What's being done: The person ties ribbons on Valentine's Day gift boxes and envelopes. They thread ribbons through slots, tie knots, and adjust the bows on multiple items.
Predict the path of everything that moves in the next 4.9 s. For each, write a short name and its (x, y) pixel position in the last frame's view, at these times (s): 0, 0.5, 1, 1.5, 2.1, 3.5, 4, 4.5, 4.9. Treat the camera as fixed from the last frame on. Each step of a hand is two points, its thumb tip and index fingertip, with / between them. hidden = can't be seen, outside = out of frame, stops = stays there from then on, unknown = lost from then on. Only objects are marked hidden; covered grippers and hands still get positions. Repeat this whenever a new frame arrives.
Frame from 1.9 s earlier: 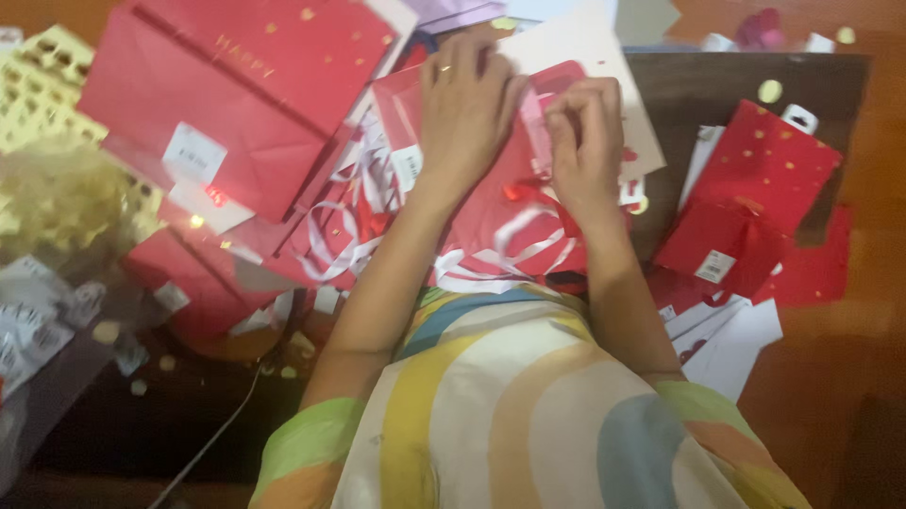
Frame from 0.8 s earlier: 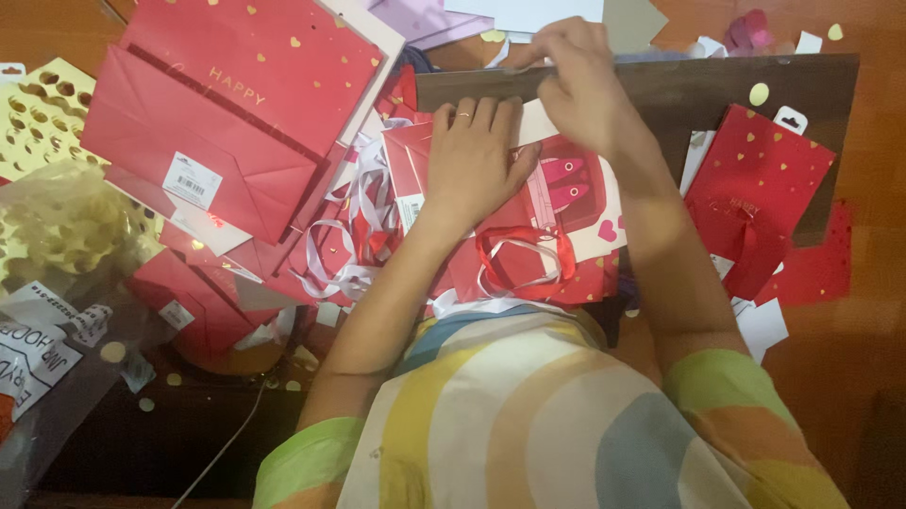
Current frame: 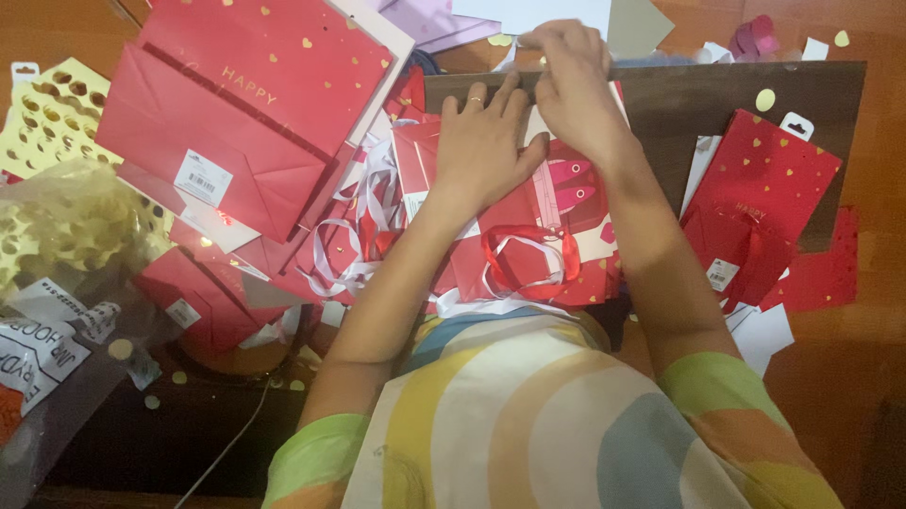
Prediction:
cream and red suitcase-print gift bag: (521, 195) (528, 185) (563, 171) (507, 174) (501, 158) (493, 146) (492, 157) stops
red ribbon handle: hidden hidden hidden (592, 159) (588, 145) (573, 144) (561, 169) (538, 159) (523, 229)
left hand: (542, 139)/(519, 95) (522, 148)/(505, 110) (533, 129)/(515, 125) (560, 188)/(559, 176) (582, 155)/(584, 128) (564, 136)/(557, 131) (568, 143)/(563, 133) (548, 123)/(535, 109) (552, 133)/(546, 129)
right hand: (555, 82)/(526, 50) (653, 164)/(647, 129) (649, 168)/(647, 152) (591, 190)/(590, 168) (601, 155)/(592, 135) (600, 145)/(596, 113) (596, 142)/(595, 123) (594, 143)/(595, 121) (586, 135)/(575, 118)

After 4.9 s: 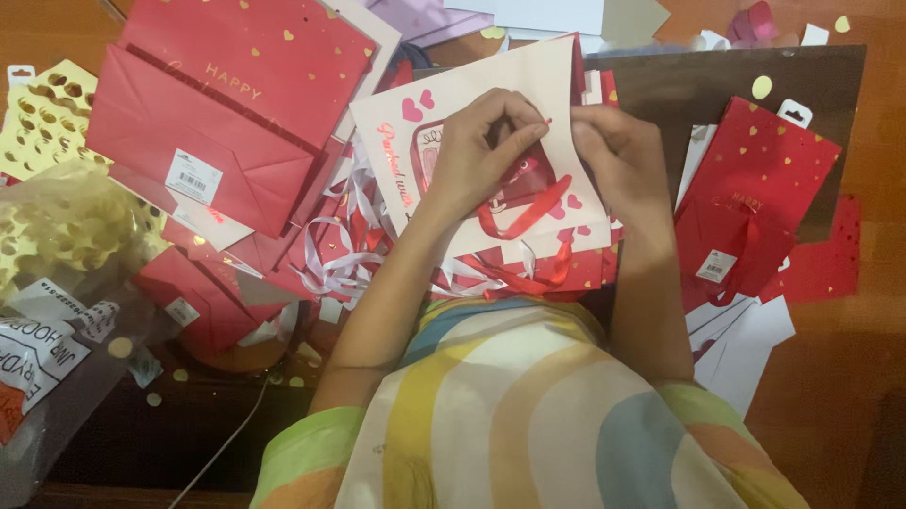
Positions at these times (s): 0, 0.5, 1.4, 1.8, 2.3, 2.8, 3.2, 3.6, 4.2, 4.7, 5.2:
cream and red suitcase-print gift bag: (484, 156) (481, 155) (479, 151) (473, 157) (467, 150) (464, 152) (465, 149) (465, 150) (465, 150) (467, 153) (551, 141)
red ribbon handle: (512, 226) (510, 230) (513, 227) (538, 218) (502, 216) (490, 225) (489, 224) (489, 222) (491, 218) (481, 215) hidden
left hand: (540, 130)/(534, 126) (536, 134)/(530, 130) (529, 127)/(524, 124) (577, 186)/(552, 136) (549, 167)/(532, 165) (539, 190)/(522, 181) (535, 188)/(528, 175) (537, 186)/(530, 175) (532, 178)/(522, 172) (510, 170)/(494, 170) (432, 190)/(426, 177)
right hand: (576, 132)/(564, 114) (560, 130)/(556, 111) (572, 119)/(568, 108) (606, 122)/(584, 124) (582, 171)/(574, 150) (570, 186)/(568, 170) (563, 182)/(562, 166) (563, 181)/(568, 167) (561, 176)/(572, 165) (570, 171)/(566, 155) (649, 164)/(650, 126)

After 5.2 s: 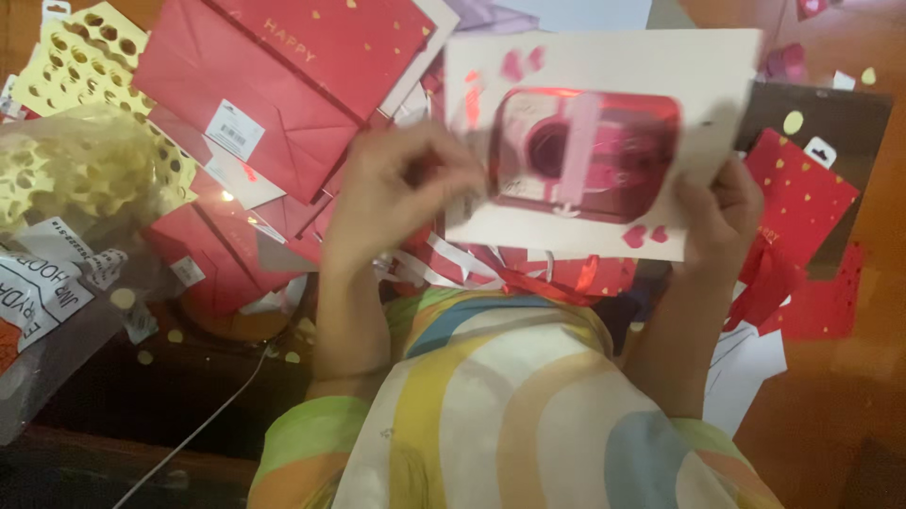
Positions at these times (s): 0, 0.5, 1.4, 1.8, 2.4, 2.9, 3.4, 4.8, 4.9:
cream and red suitcase-print gift bag: (592, 146) (623, 99) (682, 195) (673, 214) (503, 136) (293, 98) (284, 87) stops
cream and red suitcase-print gift bag with hang tab: hidden (478, 139) (478, 139) (478, 139) (478, 139) (478, 139) (478, 139) (545, 169) (551, 169)
white cardboard insert: hidden hidden hidden hidden (630, 251) (609, 155) (592, 5) (578, 26) (578, 26)
left hand: (480, 178)/(474, 164) (463, 120)/(432, 41) (585, 238)/(556, 68) (560, 235)/(551, 101) (368, 181)/(295, 45) (345, 111)/(246, 54) (547, 169)/(532, 88) (636, 141)/(635, 126) (624, 129)/(619, 111)
right hand: (687, 180)/(692, 143) (723, 167)/(722, 115) (632, 163)/(631, 134) (608, 165)/(608, 144) (637, 184)/(644, 176) (641, 139)/(655, 119) outside (608, 177)/(619, 132) (611, 169)/(628, 128)

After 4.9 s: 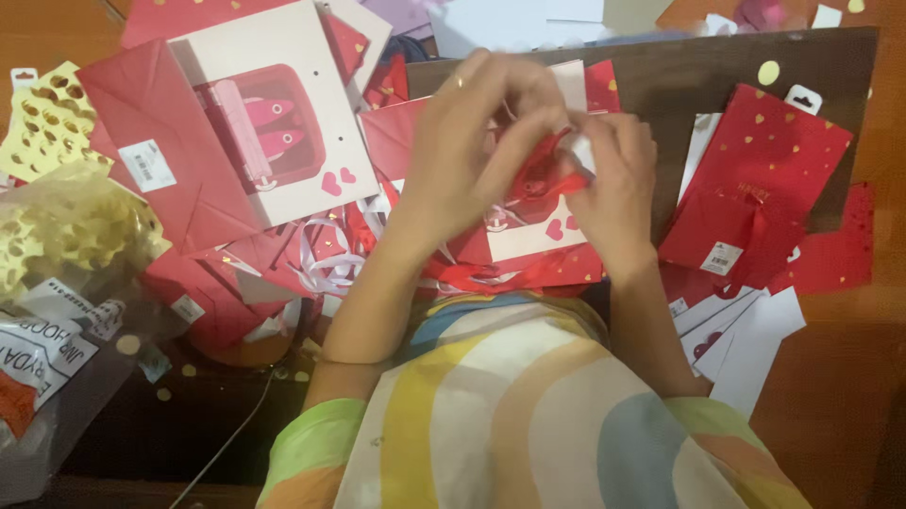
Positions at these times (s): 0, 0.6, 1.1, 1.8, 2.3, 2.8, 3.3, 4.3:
cream and red suitcase-print gift bag with hang tab: (493, 173) (480, 169) (483, 175) (477, 172) (474, 169) (474, 170) (477, 175) (464, 173)
red ribbon handle: (555, 181) (535, 203) (487, 193) (475, 160) (475, 168) (479, 167) (488, 198) (498, 189)
left hand: (547, 126)/(540, 108) (541, 126)/(538, 127) (479, 118)/(489, 127) (523, 170)/(513, 144) (516, 159)/(512, 159) (515, 154)/(510, 157) (513, 148)/(501, 141) (527, 204)/(505, 199)
right hand: (565, 159)/(571, 116) (596, 153)/(599, 118) (548, 181)/(550, 146) (533, 159)/(537, 149) (539, 155)/(545, 147) (553, 157)/(548, 146) (598, 144)/(582, 135) (551, 205)/(553, 187)

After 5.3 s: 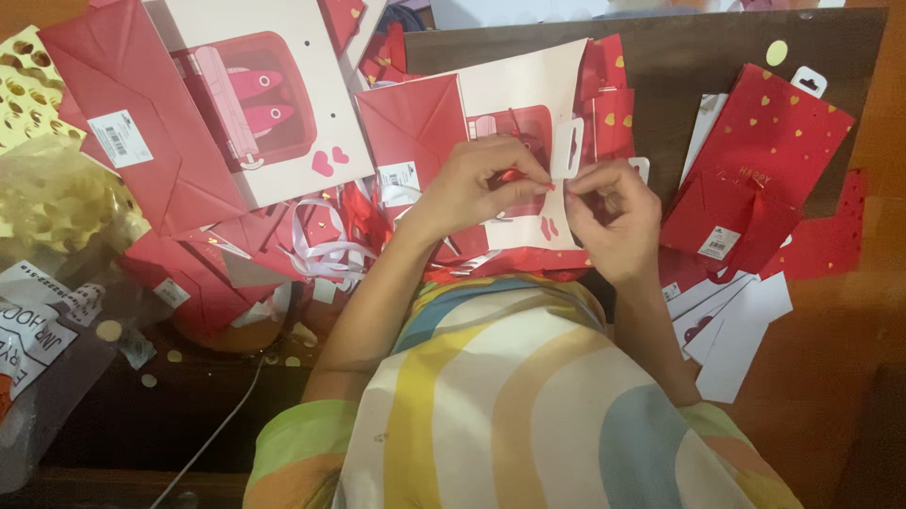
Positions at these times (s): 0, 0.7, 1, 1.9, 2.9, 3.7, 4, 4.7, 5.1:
cream and red suitcase-print gift bag with hang tab: (474, 156) (476, 157) (475, 157) (546, 136) (547, 122) (569, 160) (573, 158) (552, 163) (608, 138)
left hand: (540, 191)/(540, 182) (541, 209)/(531, 194) (526, 187)/(508, 183) (512, 127)/(535, 99) (538, 122)/(545, 101) (565, 171)/(560, 154) (557, 164)/(567, 146) (472, 25)/(458, 13) (503, 30)/(491, 14)
right hand: (568, 197)/(578, 189) (570, 200)/(578, 193) (577, 188)/(571, 176) (663, 159)/(662, 147) (659, 131)/(656, 113) (676, 155)/(676, 131) (677, 164)/(677, 146) (664, 170)/(661, 154) (705, 187)/(701, 174)

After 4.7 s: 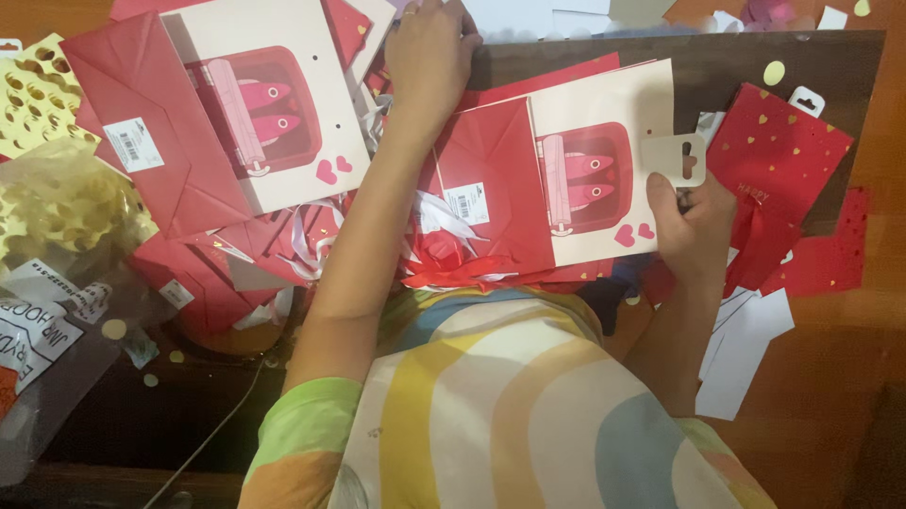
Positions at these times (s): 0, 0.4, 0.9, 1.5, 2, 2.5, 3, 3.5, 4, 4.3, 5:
cream and red suitcase-print gift bag with hang tab: (549, 173) (602, 148) (670, 241) (596, 203) (642, 245) (650, 230) (594, 217) (549, 193) (525, 190) (500, 165) (506, 144)
left hand: (473, 40)/(460, 28) (501, 44)/(490, 29) (371, 103)/(385, 80) (438, 155)/(489, 70) (593, 309)/(608, 156) (601, 328)/(587, 141) (529, 329)/(497, 128) (455, 253)/(397, 67) (413, 216)/(373, 56) (389, 190)/(334, 38) (489, 156)/(432, 71)
right hand: (657, 180)/(655, 165) (697, 197)/(694, 184) (734, 234)/(729, 219) (688, 220)/(685, 202) (621, 160)/(619, 142) (614, 110)/(613, 92) (577, 162)/(577, 141) (564, 177)/(565, 154) (554, 168)/(554, 144) (561, 171)/(560, 147) (644, 156)/(642, 144)

